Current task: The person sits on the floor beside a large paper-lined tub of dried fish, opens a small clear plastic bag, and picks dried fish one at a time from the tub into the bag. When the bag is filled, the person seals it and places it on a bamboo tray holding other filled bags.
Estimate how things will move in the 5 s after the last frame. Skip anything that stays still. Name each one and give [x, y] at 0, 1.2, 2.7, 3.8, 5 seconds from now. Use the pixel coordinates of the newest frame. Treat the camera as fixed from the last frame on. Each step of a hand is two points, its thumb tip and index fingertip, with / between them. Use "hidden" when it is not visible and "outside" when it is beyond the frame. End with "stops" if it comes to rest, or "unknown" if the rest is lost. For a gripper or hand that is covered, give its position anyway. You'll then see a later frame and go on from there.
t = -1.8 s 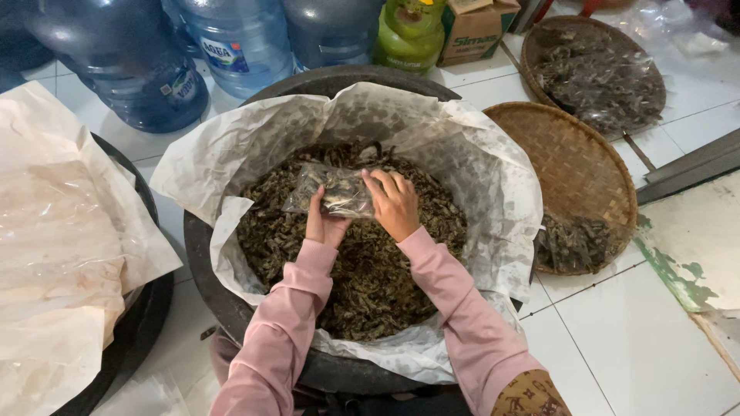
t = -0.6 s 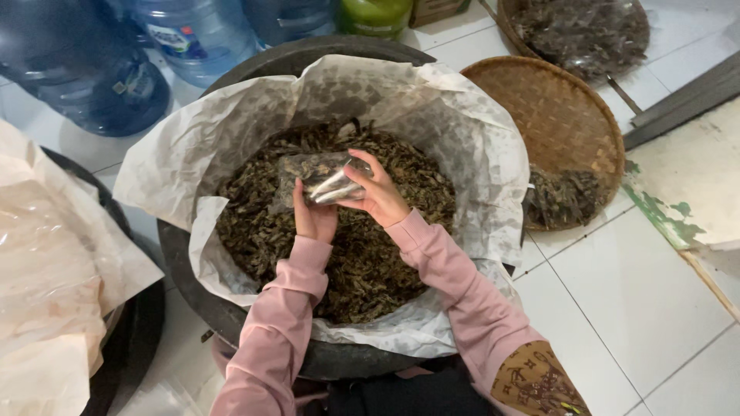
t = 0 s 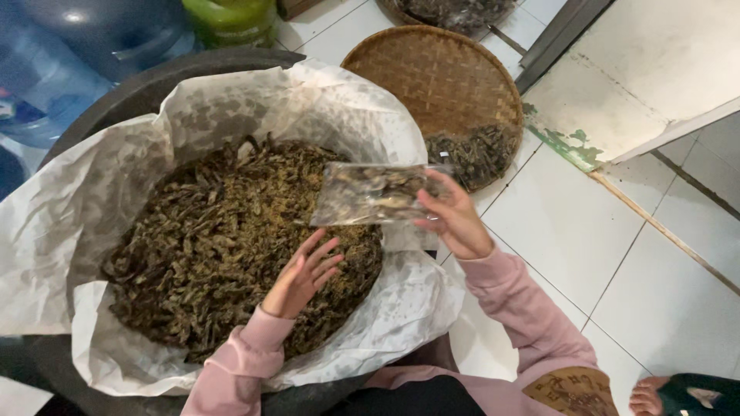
clear plastic bag of dried fish: [379, 194] [462, 157] [470, 167] stops
left hand: [298, 258]/[318, 233] [242, 249]/[259, 238] [200, 383]/[184, 375] [208, 380]/[203, 374] [247, 234]/[234, 219]
right hand: [425, 195]/[423, 173] [474, 137]/[489, 126] [419, 261]/[407, 244] [267, 289]/[267, 281] [280, 192]/[271, 193]

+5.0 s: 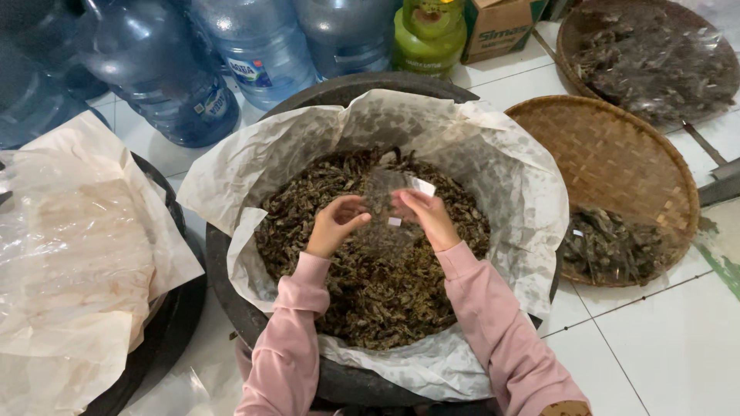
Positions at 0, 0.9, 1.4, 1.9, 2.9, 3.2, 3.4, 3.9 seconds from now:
small clear plastic bag: [395, 210] [383, 229] [379, 237] [368, 200] [339, 208] [351, 205] [347, 202] [344, 218]
left hand: [366, 217]/[360, 201] [365, 216]/[367, 212] [362, 215]/[366, 214] [354, 195]/[307, 191] [316, 205]/[322, 183] [334, 209]/[336, 182] [342, 219]/[334, 176] [339, 206]/[324, 175]
right hand: [406, 195]/[396, 193] [403, 199]/[405, 188] [389, 218]/[382, 205] [401, 204]/[403, 198] [357, 249]/[346, 224] [354, 252]/[352, 214] [352, 252]/[352, 213] [358, 255]/[348, 222]

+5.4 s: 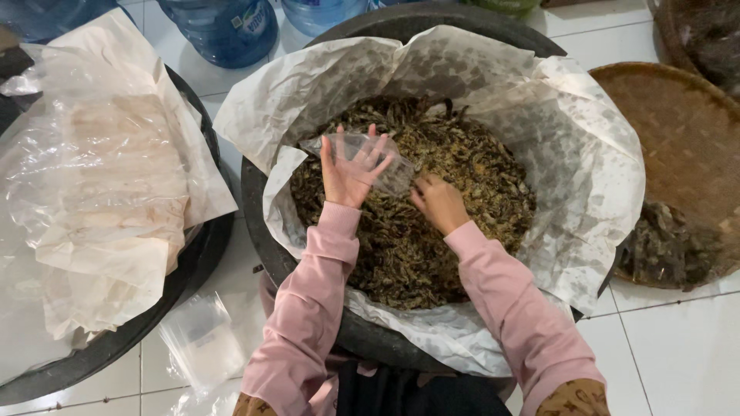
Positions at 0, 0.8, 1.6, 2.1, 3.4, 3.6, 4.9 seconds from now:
small clear plastic bag: [364, 159] [368, 156] [362, 154] [371, 158] [376, 160] [380, 163] [372, 163]
small dried fish: hidden [417, 172] [409, 177] [421, 176] [413, 174] [395, 176] hidden
left hand: [322, 139]/[341, 122] [339, 140]/[333, 131] [326, 139]/[332, 134] [338, 141]/[349, 140] [346, 139]/[355, 133] [354, 141]/[361, 132] [333, 137]/[361, 123]
right hand: [413, 189]/[418, 180] [415, 184]/[417, 166] [418, 190]/[418, 182] [428, 172]/[439, 171] [432, 196]/[421, 181] [421, 198]/[407, 183] [421, 124]/[417, 118]

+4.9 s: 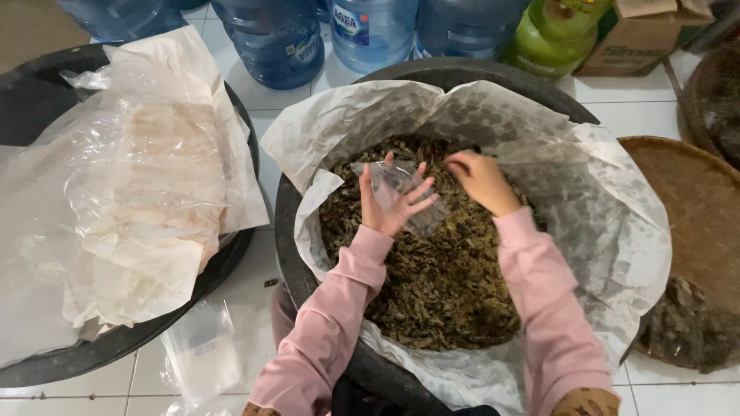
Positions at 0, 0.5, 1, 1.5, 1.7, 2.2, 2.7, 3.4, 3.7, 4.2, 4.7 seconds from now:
small clear plastic bag: [400, 194] [395, 188] [386, 180] [395, 183] [397, 183] [406, 184] [408, 191] [379, 187] [379, 186] [387, 186] [393, 185]
small dried fish: hidden hidden hidden [444, 216] [420, 203] [415, 188] [408, 181] hidden hidden hidden hidden
small dried fish: hidden hidden hidden hidden hidden hidden hidden hidden hidden [451, 190] [407, 209]
left hand: [367, 165]/[394, 155] [358, 166]/[381, 151] [346, 163]/[367, 149] [356, 161]/[371, 146] [364, 161]/[380, 144] [387, 166]/[403, 147] [374, 163]/[399, 151] [327, 160]/[362, 141] [329, 160]/[365, 144] [337, 161]/[370, 147] [348, 159]/[382, 144]
right hand: [452, 164]/[447, 158] [372, 167]/[379, 145] [410, 182]/[413, 171] [467, 234]/[473, 227] [439, 226]/[435, 212] [435, 209]/[436, 195] [447, 226]/[438, 213] [409, 206]/[406, 200] [392, 196]/[395, 194] [452, 188]/[454, 178] [422, 230]/[421, 221]

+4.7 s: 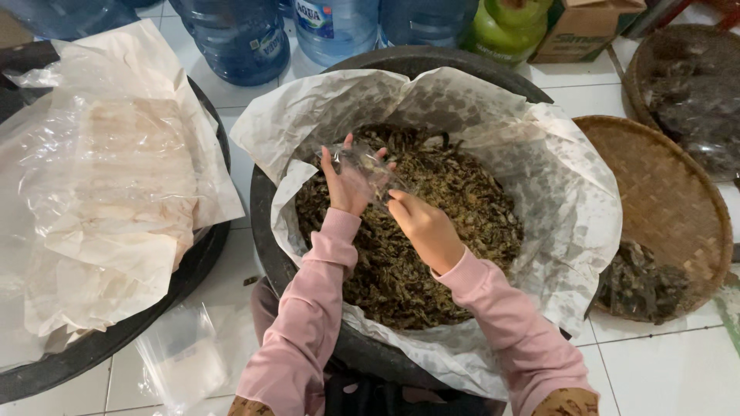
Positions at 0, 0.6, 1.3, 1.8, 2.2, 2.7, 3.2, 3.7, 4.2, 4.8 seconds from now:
small clear plastic bag: [368, 173] [371, 172] [368, 178] [361, 177] [364, 176] [369, 180] [367, 178] [386, 189] stops
small dried fish: hidden hidden hidden hidden hidden hidden hidden [467, 162] [392, 196] hidden
left hand: [321, 150]/[354, 134] [324, 149]/[353, 132] [320, 147]/[353, 134] [318, 150]/[352, 135] [318, 150]/[352, 134] [322, 149]/[356, 138] [321, 149]/[354, 138] [346, 163]/[377, 161] [340, 163]/[373, 158] [352, 165]/[383, 162]
right hand: [398, 213]/[397, 203] [381, 202]/[375, 193] [439, 187]/[428, 187] [373, 171]/[358, 170] [362, 177]/[355, 163] [384, 194]/[390, 193] [384, 206]/[386, 198] [489, 176]/[491, 159] [406, 213]/[402, 190] [383, 209]/[381, 197]

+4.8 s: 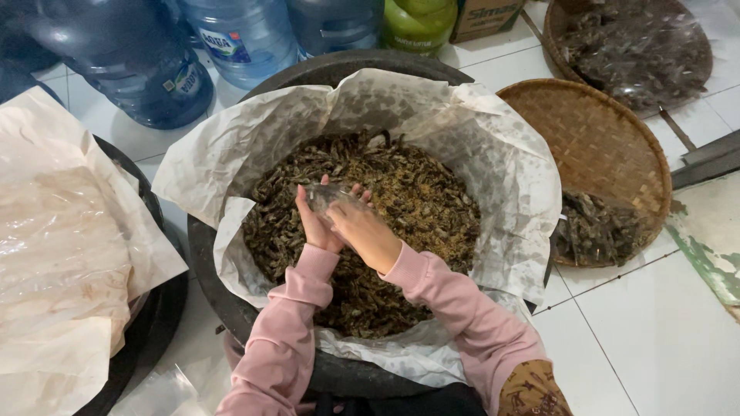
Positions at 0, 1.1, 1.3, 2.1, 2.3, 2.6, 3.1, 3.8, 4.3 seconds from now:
small clear plastic bag: [336, 205] [293, 205] [289, 205] [290, 205] [302, 200] [307, 199] [289, 190] stops
small dried fish: hidden hidden hidden hidden [360, 175] [323, 214] hidden hidden hidden
left hand: [298, 188]/[330, 177] [230, 202]/[270, 170] [229, 207]/[267, 172] [234, 202]/[271, 172] [240, 198]/[279, 172] [246, 191]/[283, 161] [242, 190]/[277, 161] [241, 191]/[277, 151] [242, 192]/[280, 151]
right hand: [339, 226]/[334, 214] [374, 186]/[367, 183] [375, 191]/[370, 188] [349, 200]/[345, 190] [368, 184]/[369, 173] [351, 231]/[343, 218] [320, 197]/[309, 186] [302, 220]/[296, 213] [292, 217]/[282, 208]

